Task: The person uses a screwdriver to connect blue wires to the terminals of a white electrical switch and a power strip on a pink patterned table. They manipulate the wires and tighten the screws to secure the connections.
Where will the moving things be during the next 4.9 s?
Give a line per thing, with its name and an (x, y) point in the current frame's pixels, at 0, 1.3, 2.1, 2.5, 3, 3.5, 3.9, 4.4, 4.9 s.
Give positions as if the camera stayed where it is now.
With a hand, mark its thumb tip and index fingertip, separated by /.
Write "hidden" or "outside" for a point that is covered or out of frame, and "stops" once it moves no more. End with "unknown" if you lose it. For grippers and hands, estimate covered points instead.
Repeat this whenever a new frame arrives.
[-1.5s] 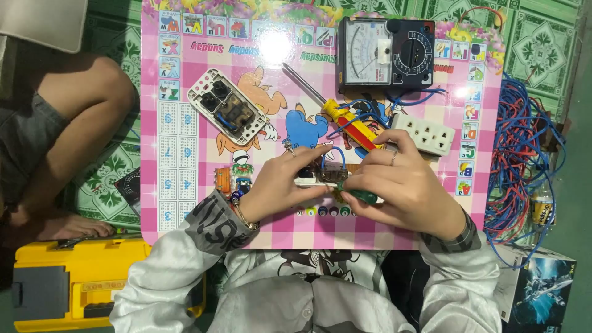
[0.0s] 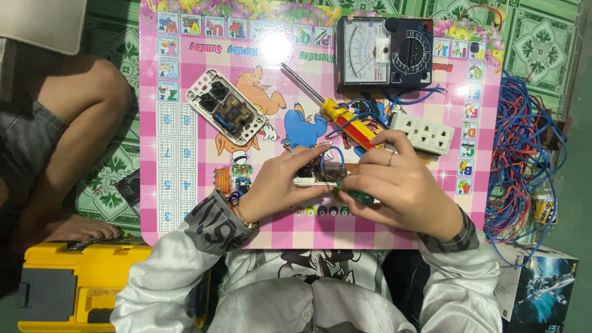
green-handled screwdriver: (354, 193) (346, 186) (352, 195) (350, 194) (350, 186) (338, 197) (334, 188) (340, 184) (335, 181)
right hand: (338, 193)/(346, 187) (343, 196)/(335, 180) (346, 197)/(342, 190) (341, 194)/(342, 190) (336, 182)/(336, 178) (334, 204)/(339, 194) (334, 186)/(326, 166) (334, 200)/(321, 187) (331, 196)/(327, 186)

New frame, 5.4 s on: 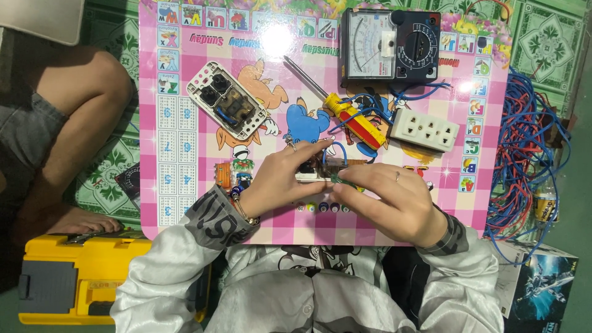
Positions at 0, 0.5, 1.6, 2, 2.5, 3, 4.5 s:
right hand: (340, 196)/(333, 188) (337, 197)/(334, 187) (336, 197)/(337, 187) (340, 201)/(348, 192) (343, 188)/(339, 184) (351, 187)/(354, 185) (343, 197)/(332, 191)

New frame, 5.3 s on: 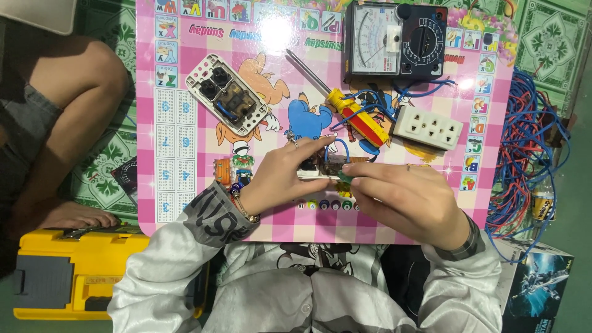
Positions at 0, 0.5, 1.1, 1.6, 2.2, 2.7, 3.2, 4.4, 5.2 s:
right hand: (355, 187)/(353, 187) (349, 193)/(341, 190) (336, 189)/(332, 181) (351, 198)/(338, 180) (351, 184)/(356, 178) (337, 189)/(347, 178) (345, 189)/(361, 186) (344, 183)/(336, 169) (349, 193)/(333, 178)

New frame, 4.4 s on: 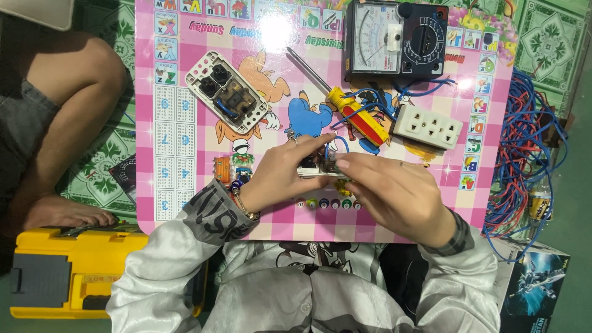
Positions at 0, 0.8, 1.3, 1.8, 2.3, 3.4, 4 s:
green-handled screwdriver: (341, 168) (337, 167) (348, 180) (342, 177) (346, 171) (344, 168) (339, 163)
right hand: (346, 181)/(338, 166) (350, 190)/(334, 176) (334, 181)/(340, 170) (343, 187)/(341, 180) (342, 183)/(346, 174) (335, 183)/(333, 169) (352, 192)/(340, 160)

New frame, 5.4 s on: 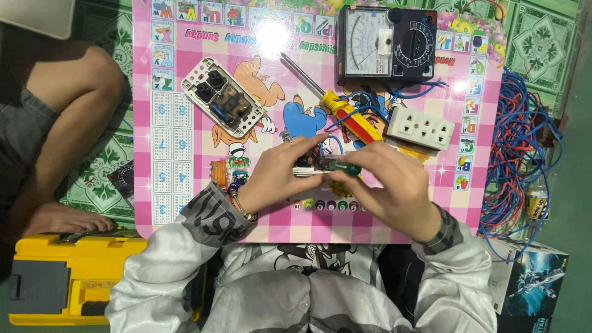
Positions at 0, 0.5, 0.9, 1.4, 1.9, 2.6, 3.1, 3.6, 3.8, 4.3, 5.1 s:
green-handled screwdriver: (343, 167) (353, 160) (351, 158) (352, 154) (351, 154) (352, 146) (350, 147) (349, 151) (350, 149) (348, 151) (403, 154)
right hand: (336, 171)/(341, 160) (356, 166)/(353, 152) (353, 162)/(352, 148) (351, 160)/(355, 143) (348, 162)/(355, 144) (355, 145)/(357, 132) (352, 148)/(354, 134) (348, 153)/(352, 138) (351, 152)/(354, 137) (346, 152)/(350, 137) (344, 170)/(324, 169)

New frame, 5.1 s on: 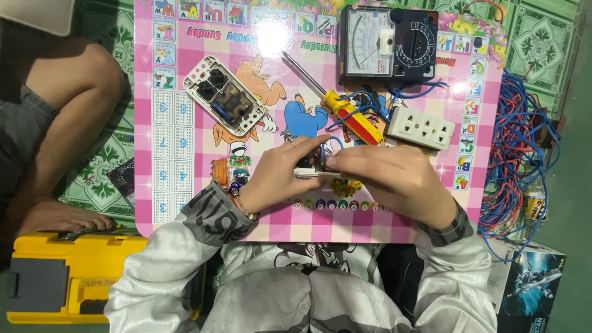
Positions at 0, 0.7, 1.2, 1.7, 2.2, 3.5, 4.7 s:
green-handled screwdriver: (403, 160) (459, 172) (455, 144) (461, 141) (404, 138) (330, 144) (330, 144)
white switch plate with one black module and blue wire loop: (320, 166) (317, 158) (312, 151) (312, 148) (311, 148) (312, 147) (297, 165)
white power strip with blue wires: (421, 128) (421, 128) (421, 128) (421, 128) (421, 128) (418, 128) (422, 170)
left hand: (329, 180)/(328, 136) (326, 175)/(326, 137) (323, 166)/(327, 145) (314, 153)/(303, 149) (274, 126)/(280, 123) (314, 167)/(309, 117) (302, 127)/(307, 125)
right hand: (345, 170)/(326, 168) (492, 151)/(512, 124) (476, 97)/(477, 99) (483, 94)/(484, 100) (415, 117)/(423, 111) (398, 140)/(418, 88) (411, 170)/(406, 131)

